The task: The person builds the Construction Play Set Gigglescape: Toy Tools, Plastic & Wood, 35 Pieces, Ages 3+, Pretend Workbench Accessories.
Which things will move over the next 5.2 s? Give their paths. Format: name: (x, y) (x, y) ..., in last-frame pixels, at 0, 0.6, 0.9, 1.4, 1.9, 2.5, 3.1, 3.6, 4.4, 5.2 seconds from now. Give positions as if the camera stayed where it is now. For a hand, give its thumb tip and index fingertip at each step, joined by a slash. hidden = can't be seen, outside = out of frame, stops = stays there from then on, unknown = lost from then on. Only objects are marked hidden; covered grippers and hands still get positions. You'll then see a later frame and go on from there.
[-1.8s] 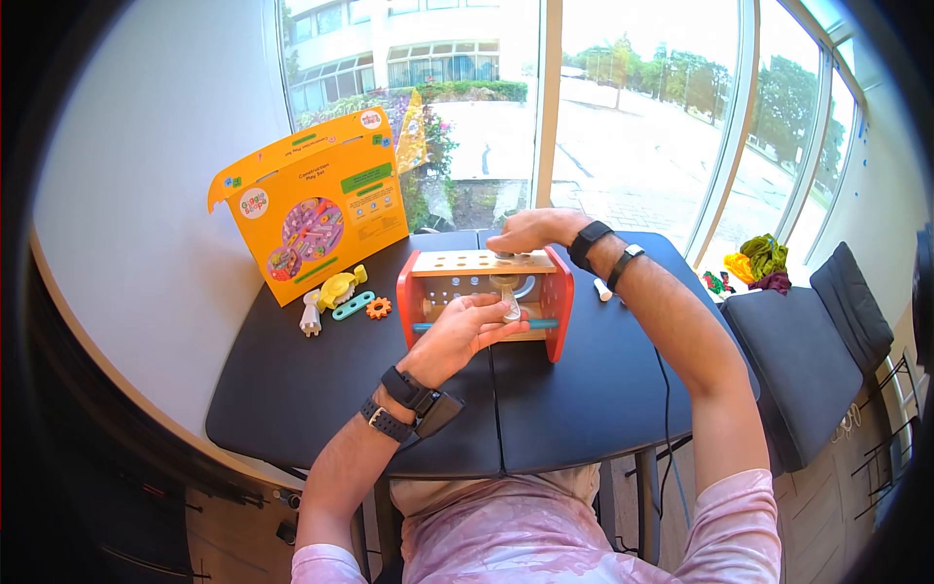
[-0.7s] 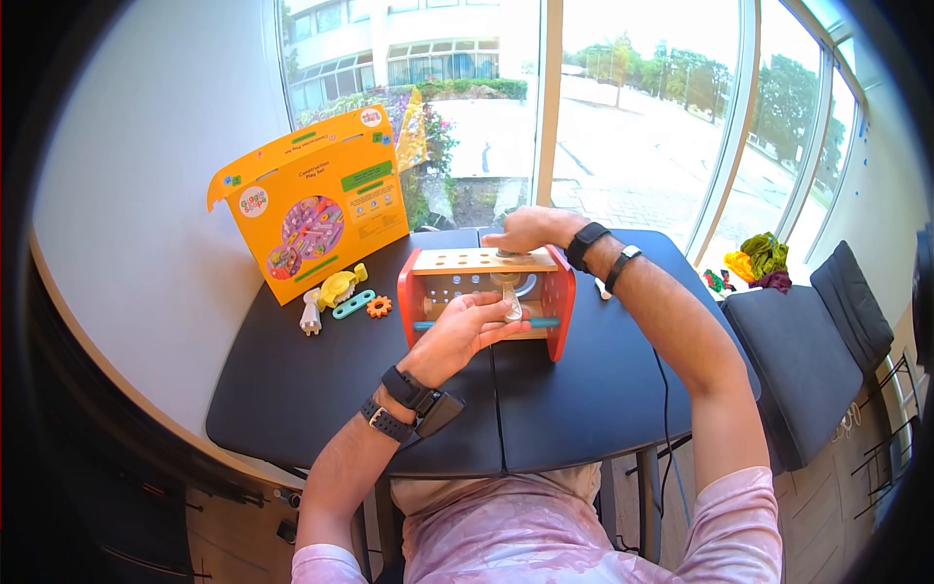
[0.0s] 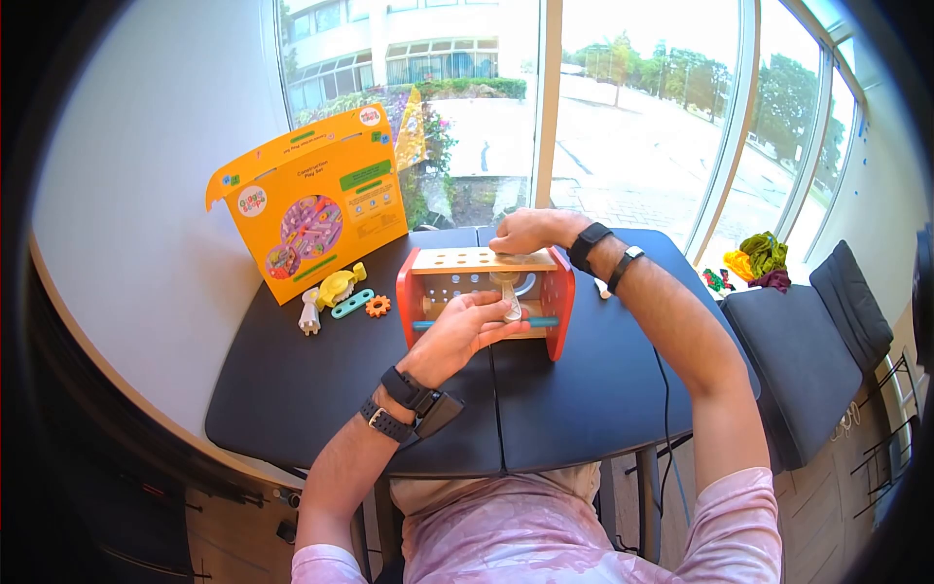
white toy wrench: (509, 293) (509, 294) (510, 294) (510, 295) (510, 294) (509, 294) (509, 291) (515, 300) (594, 264) (661, 322)
left hand: (508, 300)/(516, 302) (509, 301)/(516, 301) (509, 302)/(517, 301) (508, 301)/(516, 301) (507, 301)/(516, 300) (506, 299)/(516, 297) (501, 288)/(513, 290) (509, 313)/(520, 310) (525, 315)/(537, 321) (400, 252)/(400, 260)
right hand: (487, 243)/(510, 246) (489, 246)/(511, 246) (490, 244)/(512, 246) (490, 244)/(512, 248) (490, 245)/(513, 247) (487, 243)/(513, 246) (493, 245)/(513, 248) (494, 236)/(526, 237) (590, 294)/(575, 261) (621, 283)/(630, 300)

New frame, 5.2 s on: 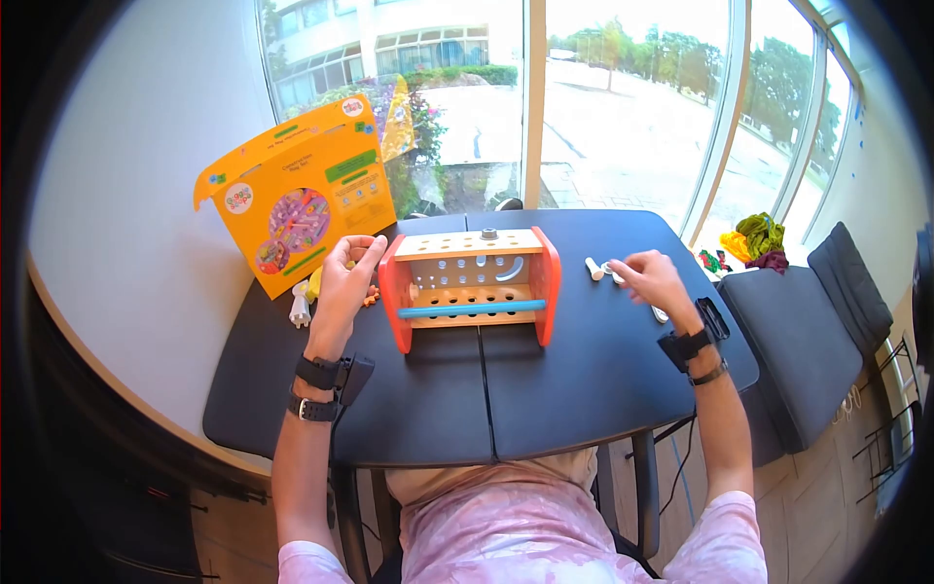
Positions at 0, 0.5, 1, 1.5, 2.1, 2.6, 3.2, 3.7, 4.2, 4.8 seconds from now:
wooden toy workbench with red sides: (470, 283) (470, 275) (484, 269) stops
gray toy bolt: (489, 234) (492, 230) (508, 282) stops
orange toy gear: (371, 295) (371, 295) (371, 295) (371, 295) (371, 295) (371, 295) (372, 319) (380, 335) (439, 300) (449, 299)
long cream toy bolt: (593, 269) (593, 269) (593, 269) (593, 269) (593, 269) (592, 291) (590, 326) (566, 340) (510, 325) (465, 314)
left hand: (381, 239)/(383, 247) (386, 262)/(399, 258) (415, 314)/(410, 286) (418, 321)/(411, 296) (330, 283)/(316, 261) (335, 302)/(335, 285) (366, 334)/(360, 320) (378, 343)/(372, 330) (437, 314)/(431, 300) (449, 304)/(443, 292)
right hand: (610, 263)/(620, 280) (558, 250)/(542, 263) (553, 307)/(561, 285) (553, 307)/(557, 287) (607, 280)/(595, 260) (602, 294)/(594, 291) (598, 338)/(600, 331) (577, 356)/(570, 341) (524, 337)/(526, 333) (476, 322)/(480, 321)

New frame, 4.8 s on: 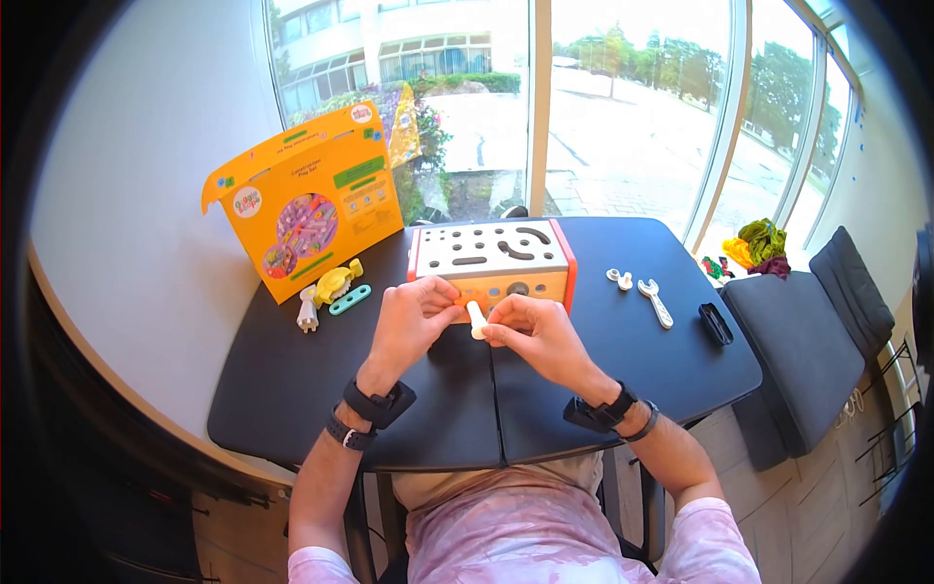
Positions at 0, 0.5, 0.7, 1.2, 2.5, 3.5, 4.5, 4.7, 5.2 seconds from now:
long cream toy bolt: (477, 320) (471, 314) (470, 313) (471, 312) (472, 300) stops
short white toy bolt: (625, 282) (625, 282) (625, 282) (625, 282) (625, 282) (621, 281) (552, 237) stops
left hand: (460, 310)/(453, 298) (459, 308)/(454, 297) (452, 302)/(442, 289) (432, 280)/(432, 256) stops
right hand: (487, 327)/(491, 326) (478, 316)/(485, 316) (476, 314)/(485, 315) (478, 312)/(487, 312) (489, 328)/(517, 327) (630, 274)/(617, 269) (554, 244)/(550, 228) (549, 247)/(548, 233) (553, 239)/(551, 237)

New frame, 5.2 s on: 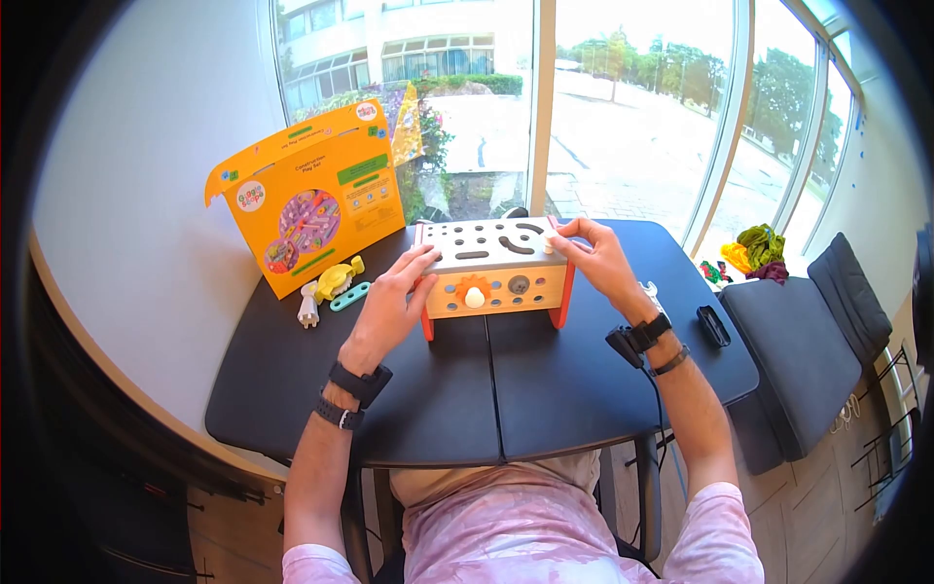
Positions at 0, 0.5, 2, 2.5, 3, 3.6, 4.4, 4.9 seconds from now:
yellow toy saw with white arm: (331, 282) (331, 282) (331, 282) (331, 282) (331, 282) (326, 282) (423, 188) (427, 196)
left hand: (434, 277)/(436, 252) (432, 277)/(436, 251) (432, 277)/(435, 251) (432, 277)/(434, 252) (411, 274)/(394, 237) (314, 302)/(294, 304) (429, 211)/(433, 201) (431, 219)/(431, 210)
right hand: (555, 238)/(552, 237) (550, 240)/(550, 238) (553, 245)/(555, 235) (549, 252)/(559, 225) (542, 283)/(550, 228) stops

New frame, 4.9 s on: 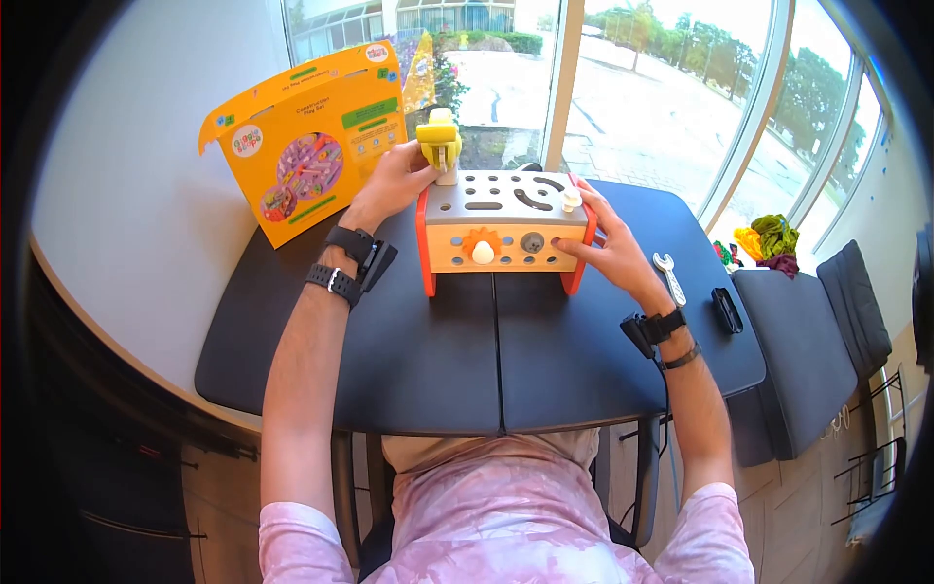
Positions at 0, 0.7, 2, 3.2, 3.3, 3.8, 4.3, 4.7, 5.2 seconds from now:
wooden toy workbench with red sides: (505, 226) (503, 225) (494, 215) (493, 205) (494, 206) (492, 208) (495, 217) stops
gray toy bolt: (531, 242) (532, 242) (550, 204) (546, 195) (547, 196) (544, 202) (547, 210) stops
orange toy gear: (482, 244) (481, 243) (528, 227) (523, 213) (524, 218) (520, 223) (524, 232) stops
long cream toy bolt: (483, 253) (482, 251) (536, 230) (529, 217) (528, 220) (524, 226) (529, 237) stops
short white toy bolt: (571, 199) (571, 198) (552, 157) (552, 150) (553, 152) (555, 158) stops
yellow toy saw with white arm: (439, 140) (438, 139) (475, 146) (472, 137) (471, 138) (467, 141) stops
teal strip with holes: hidden hidden hidden hidden hidden hidden hidden (361, 240) (372, 198)
left hand: (442, 166)/(442, 157) (446, 171)/(445, 162) (438, 220)/(426, 196) (435, 202)/(427, 176) (437, 205)/(428, 178) (432, 207)/(425, 178) (430, 221)/(423, 189) (359, 247)/(352, 220) (359, 213)/(355, 210)
right hand: (558, 243)/(568, 189) (560, 243)/(575, 184) (556, 194)/(563, 154) (553, 186)/(563, 148) (554, 189)/(565, 151) (556, 195)/(569, 157) (558, 205)/(571, 163) (578, 203)/(601, 167) (582, 192)/(581, 186)

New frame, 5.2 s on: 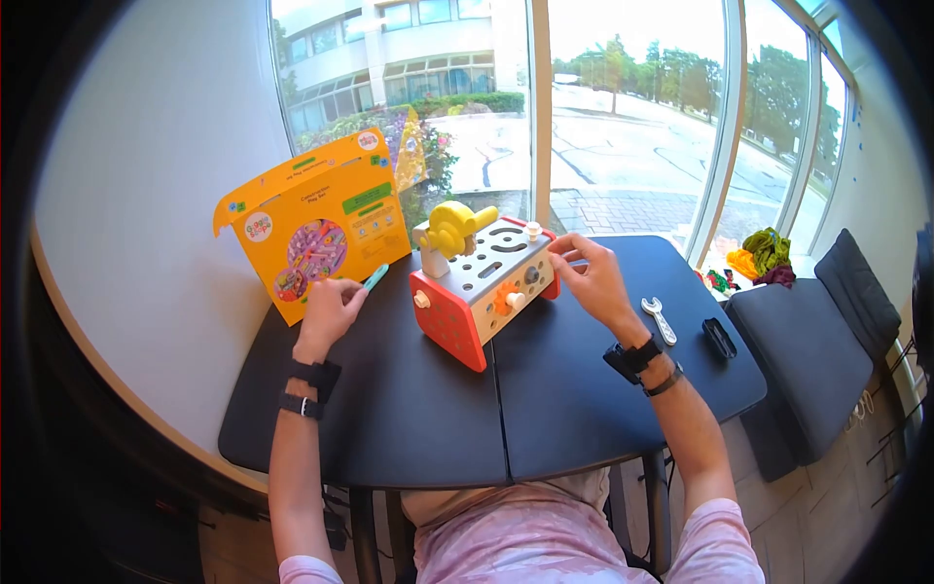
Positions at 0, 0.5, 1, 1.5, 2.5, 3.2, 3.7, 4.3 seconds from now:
white toy wrench: (660, 320) (660, 320) (660, 320) (660, 320) (660, 320) (660, 320) (648, 311) (618, 354)
teal strip with holes: (375, 277) (464, 284) stops
light gray toy nut: (617, 295) (617, 295) (617, 295) (617, 295) (581, 311) (500, 340) stops
left hand: (365, 292)/(361, 289) (435, 297)/(435, 281) (439, 297)/(442, 282) (439, 297)/(441, 283) (398, 344)/(400, 330) (408, 356)/(410, 343) stops
right hand: (553, 255)/(553, 250) (500, 282)/(493, 269) (492, 289)/(486, 279) (491, 291)/(484, 276) (583, 335)/(578, 318) (537, 346)/(528, 324) (642, 317)/(639, 304) (607, 339)/(627, 330)

